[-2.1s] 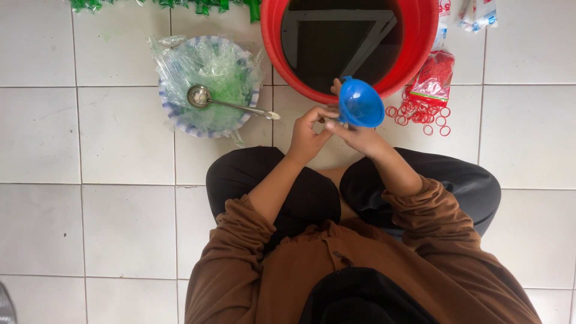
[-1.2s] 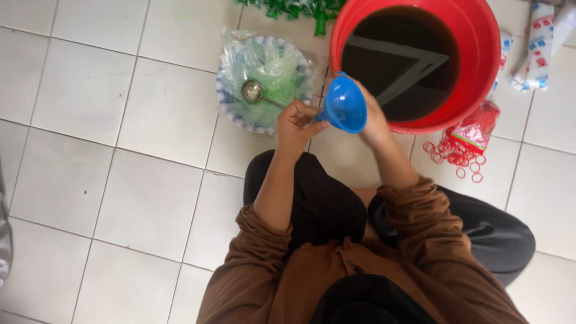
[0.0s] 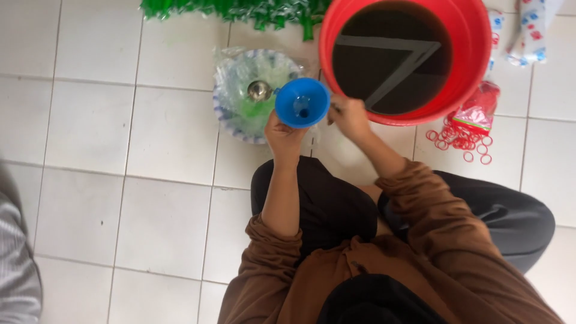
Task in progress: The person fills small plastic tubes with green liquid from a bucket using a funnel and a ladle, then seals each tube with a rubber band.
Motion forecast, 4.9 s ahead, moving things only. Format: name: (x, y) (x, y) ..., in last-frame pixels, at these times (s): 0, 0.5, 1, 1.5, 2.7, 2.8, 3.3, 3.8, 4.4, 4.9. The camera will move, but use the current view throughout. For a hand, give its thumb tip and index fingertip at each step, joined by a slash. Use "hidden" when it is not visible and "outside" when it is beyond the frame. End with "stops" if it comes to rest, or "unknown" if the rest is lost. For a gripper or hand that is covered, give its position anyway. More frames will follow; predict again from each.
blue plastic funnel: (302, 103) (382, 110) (380, 106) (382, 104) (375, 96) (375, 96) (374, 96) (367, 99) stops
metal ladle: (273, 92) (458, 89) (443, 94) (451, 99) (427, 107) (426, 108) (469, 91) (414, 120) (433, 105) (457, 99)
narrow clear plastic tube: (314, 137) (377, 142) (374, 140) (373, 132) (368, 136) (368, 137) stops
left hand: (310, 117)/(294, 120) (385, 127)/(366, 119) (379, 123)/(365, 117) (381, 117)/(368, 110) (378, 106)/(355, 93) (376, 107)/(355, 94) (374, 111)/(356, 93) (370, 106)/(353, 93) (370, 107)/(351, 92) (374, 111)/(353, 92)
right hand: (325, 110)/(323, 111) (503, 92)/(493, 96) (487, 91)/(480, 94) (518, 101)/(508, 107) (450, 106)/(442, 105) (454, 105)/(442, 104) (534, 97)/(516, 101) (452, 148)/(438, 144) (457, 108)/(448, 107) (516, 103)/(500, 107)

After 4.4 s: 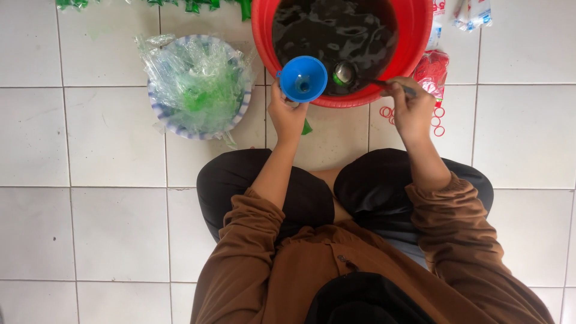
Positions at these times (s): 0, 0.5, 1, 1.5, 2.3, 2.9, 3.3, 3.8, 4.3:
metal ladle: (373, 82) (390, 75) (362, 95) (352, 86) (381, 79) (368, 93) (354, 97) (370, 86) (405, 78)
left hand: (308, 90)/(285, 76) (313, 93)/(288, 75) (311, 91)/(292, 75) (311, 88)/(287, 73) (311, 88)/(290, 73) (312, 93)/(299, 82) (311, 89)/(295, 77) (307, 86)/(293, 82) (306, 91)/(289, 78)
right hand: (394, 84)/(385, 83) (444, 76)/(431, 81) (399, 106)/(388, 109) (395, 135)/(385, 131) (427, 81)/(417, 81) (422, 123)/(410, 121) (392, 150)/(385, 144) (386, 119)/(382, 117) (449, 108)/(440, 104)

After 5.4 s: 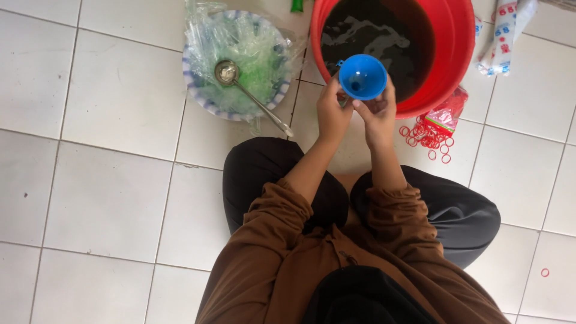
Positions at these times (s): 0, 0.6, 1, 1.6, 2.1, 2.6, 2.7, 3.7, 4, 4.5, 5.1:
blue plastic funnel: (363, 77) (373, 87) (332, 25) (226, 76) stops
narrow clear plastic tube: (352, 104) (355, 91) (356, 92) (368, 91) (407, 152) (402, 144) (400, 142) (388, 140) (393, 146) (391, 173) (408, 184)
red rubber band: hidden hidden hidden hidden hidden hidden hidden (403, 133) (398, 142) (406, 157) (424, 172)
left hand: (356, 93)/(345, 74) (354, 90)/(349, 63) (360, 94)/(358, 81) (364, 101)/(366, 98) (402, 147)/(402, 140) (401, 148)/(397, 149) (399, 147)/(395, 145) (393, 137)/(389, 131) (395, 148)/(400, 128) (404, 170)/(398, 164) (425, 189)/(420, 183)
right hand: (352, 98)/(383, 70) (385, 103)/(390, 93) (345, 35)/(346, 26) (392, 91)/(378, 70) (407, 141)/(410, 138) (450, 145)/(447, 136) (437, 146)/(448, 140) (403, 134)/(401, 129) (390, 144)/(392, 141) (398, 159)/(402, 155) (417, 174)/(429, 160)

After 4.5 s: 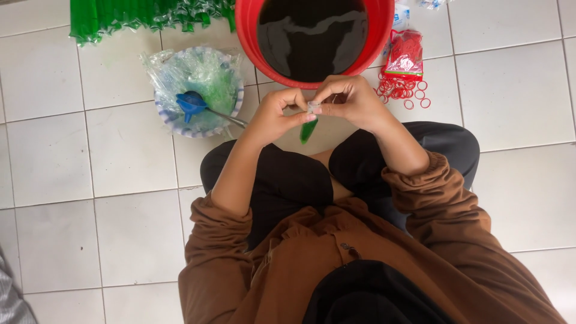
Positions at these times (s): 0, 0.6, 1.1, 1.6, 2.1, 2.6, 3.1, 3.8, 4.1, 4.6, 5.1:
narrow clear plastic tube: (310, 124) (312, 125) (314, 140) (316, 137) (330, 139) (340, 152) (324, 121) (449, 82) (319, 139) (347, 39) (468, 92)
red rubber band: (317, 105) (320, 109) (346, 118) (343, 125) (347, 117) (350, 109) (354, 100) (356, 98) (357, 97) (358, 96) (337, 116)
left hand: (317, 117)/(310, 114) (325, 123)/(321, 120) (322, 127)/(315, 132) (316, 127)/(310, 129) (329, 130)/(322, 133) (343, 142)/(340, 144) (324, 110)/(317, 111) (421, 122)/(420, 132) (365, 101)/(396, 72) (347, 87)/(356, 76) (357, 86)/(363, 82)
right hand: (312, 110)/(312, 104) (320, 115)/(323, 97) (418, 108)/(410, 94) (422, 128)/(410, 105) (454, 111)/(481, 109) (335, 136)/(333, 115) (377, 89)/(412, 81) (360, 141)/(369, 143) (425, 80)/(443, 84) (390, 165)/(399, 167) (305, 169)/(323, 172)

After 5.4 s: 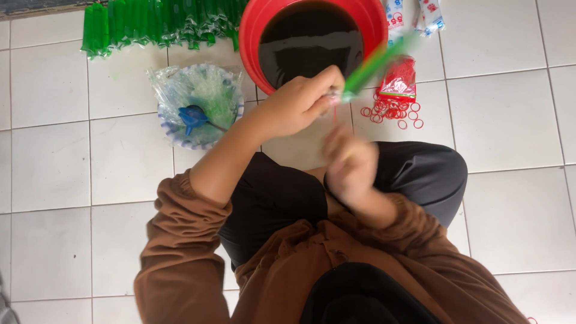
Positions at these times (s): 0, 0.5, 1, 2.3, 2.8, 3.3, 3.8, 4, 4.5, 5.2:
narrow clear plastic tube: (373, 66) (353, 179) (340, 100) (328, 148) (330, 151) (338, 168) (334, 182) (330, 177) (318, 163) (321, 171)
red rubber band: (335, 116) (316, 123) (352, 94) (347, 126) (342, 127) (328, 153) (319, 152) (315, 152) (306, 151) (316, 133)
left hand: (336, 101)/(337, 95) (324, 108)/(325, 106) (332, 122)/(330, 127) (334, 132)/(332, 135) (330, 125)/(329, 131) (323, 141)/(329, 142) (328, 157)/(315, 161) (318, 154)/(314, 161) (289, 157)/(312, 167) (331, 144)/(322, 119)
right hand: (348, 157)/(335, 174) (321, 136)/(329, 129) (361, 90)/(364, 71) (329, 133)/(372, 83) (323, 140)/(344, 100) (321, 160)/(316, 124) (318, 173)/(323, 146) (319, 171)/(327, 149) (324, 155)/(322, 158) (330, 158)/(327, 156)

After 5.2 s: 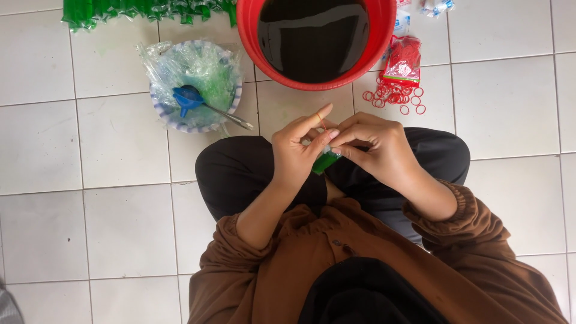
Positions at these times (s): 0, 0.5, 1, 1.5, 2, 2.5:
narrow clear plastic tube: (326, 159) (332, 160) (343, 176) (349, 157) (327, 144) (351, 141)
red rubber band: (321, 119) (327, 126) (344, 139) (340, 119) (346, 137) (372, 130)
left hand: (336, 131)/(328, 104) (343, 150)/(338, 108) (349, 162)/(359, 123) (344, 155)/(351, 105) (335, 144)/(349, 127) (354, 141)/(353, 105)
right hand: (335, 146)/(333, 144) (342, 147)/(344, 145) (346, 160)/(360, 141) (349, 130)/(337, 130) (376, 161)/(388, 157) (357, 121)/(352, 112)

